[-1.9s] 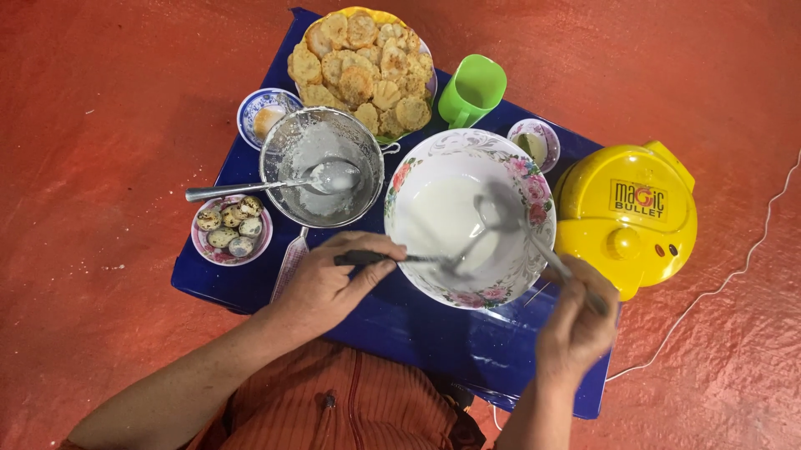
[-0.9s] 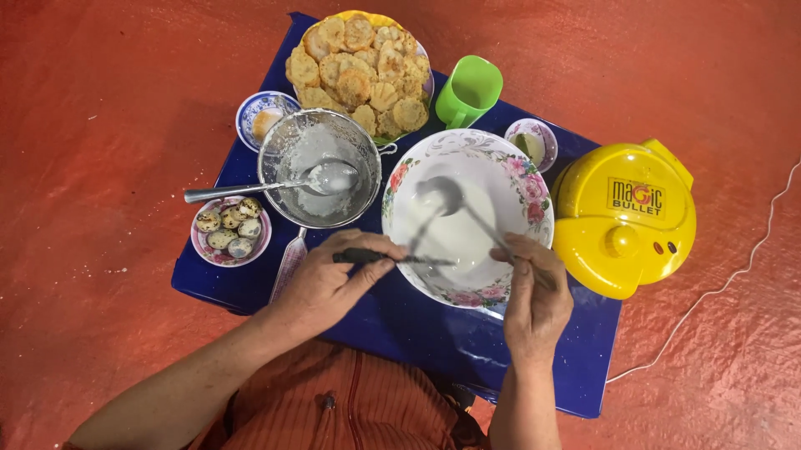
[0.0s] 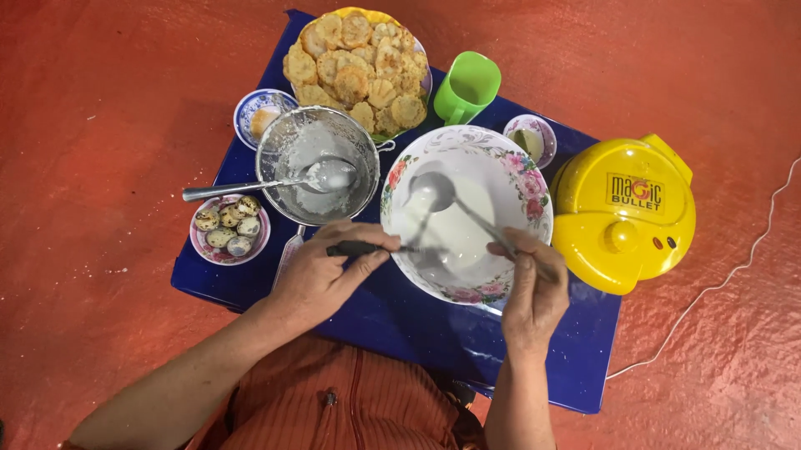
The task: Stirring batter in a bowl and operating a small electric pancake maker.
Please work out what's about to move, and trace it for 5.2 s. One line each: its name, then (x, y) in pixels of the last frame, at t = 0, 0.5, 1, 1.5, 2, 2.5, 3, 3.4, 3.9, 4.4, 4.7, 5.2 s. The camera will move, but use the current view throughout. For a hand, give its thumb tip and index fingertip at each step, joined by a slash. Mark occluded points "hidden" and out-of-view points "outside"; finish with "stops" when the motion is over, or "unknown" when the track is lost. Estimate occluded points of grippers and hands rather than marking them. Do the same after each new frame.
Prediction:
metal ladle: (478, 221) (523, 264) (518, 232) (518, 229) (497, 266) (496, 282) (493, 279) (497, 263) (484, 251) (468, 273) (481, 279) (474, 271)
pair of black chopsticks: (383, 249) (373, 239) (373, 226) (385, 257) (366, 249) (370, 253) (370, 255) (380, 244) (380, 244) (380, 244) (380, 244) (357, 232)
left hand: (383, 252)/(393, 246) (372, 247)/(382, 236) (373, 239)/(383, 228) (381, 262)/(393, 253) (365, 260)/(378, 243) (362, 261)/(371, 239) (335, 278)/(318, 218) (99, 273)/(82, 236) (53, 310)/(47, 296) (336, 355)/(357, 315) (348, 285)/(354, 251) (356, 240)/(346, 194)
right hand: (528, 256)/(518, 243) (578, 297)/(578, 294) (558, 271)/(550, 257) (553, 270)/(549, 257) (562, 311)/(566, 292) (529, 350)/(553, 320) (531, 353)/(563, 320) (545, 293)/(556, 280) (515, 283)/(518, 267) (504, 307)/(509, 290) (516, 318)/(518, 298) (509, 316)/(502, 300)

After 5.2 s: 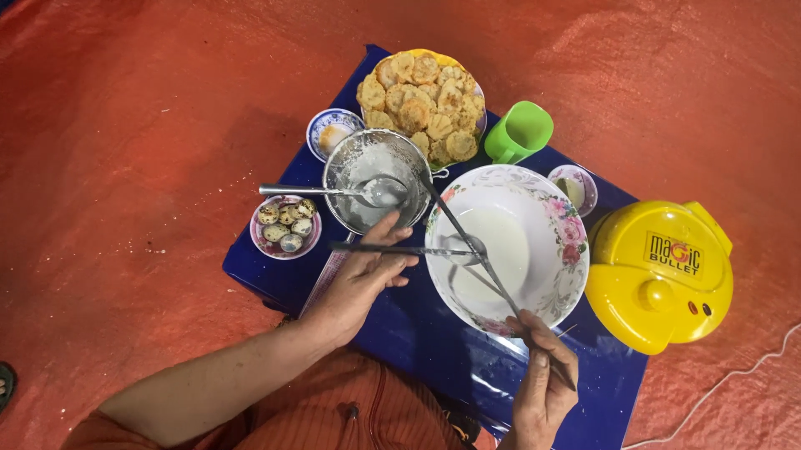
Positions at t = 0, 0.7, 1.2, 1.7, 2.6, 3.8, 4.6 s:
metal ladle: (511, 305) (487, 310) (489, 312) (556, 280) (546, 281) (538, 263) (545, 274)
pair of black chopsticks: (407, 250) (433, 251) (440, 269) (459, 277) (464, 272) (461, 238) (461, 274)
left hand: (402, 258)/(397, 214) (410, 247)/(410, 208) (423, 269)/(437, 257) (464, 282)/(472, 270) (472, 281)/(471, 269) (460, 253)/(468, 242) (442, 280)/(468, 272)
right hand: (542, 355)/(536, 338) (501, 394)/(487, 381) (485, 386)/(473, 371) (573, 315)/(574, 308) (557, 343)/(557, 327) (557, 304)/(566, 294) (569, 314)/(627, 306)

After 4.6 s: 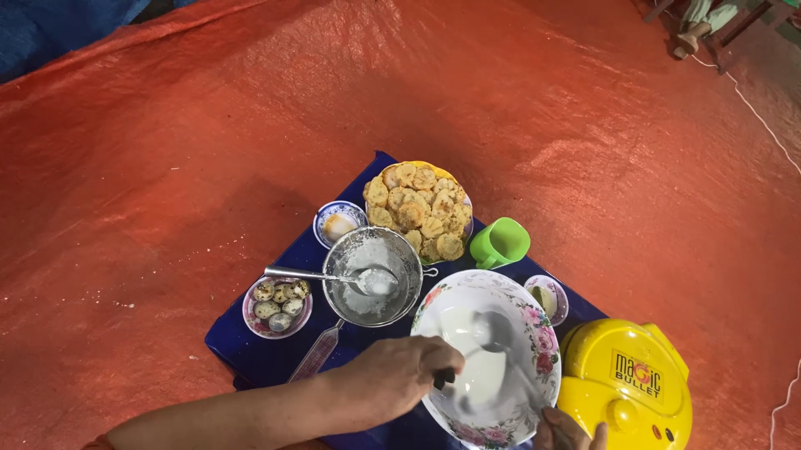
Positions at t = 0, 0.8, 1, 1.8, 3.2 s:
metal ladle: (521, 378) (519, 408) (516, 401) (533, 395) (535, 386)
pair of black chopsticks: (444, 375) (428, 370) (423, 357) (427, 364) (422, 348)
left hand: (424, 377)/(450, 373) (429, 376)/(436, 368) (431, 361)/(433, 361) (434, 377)/(442, 370) (423, 367)/(431, 359)
right hand: (542, 424)/(598, 421) (592, 433)/(566, 428) (549, 444)/(552, 440) (561, 443)/(566, 439) (567, 435)/(572, 422)

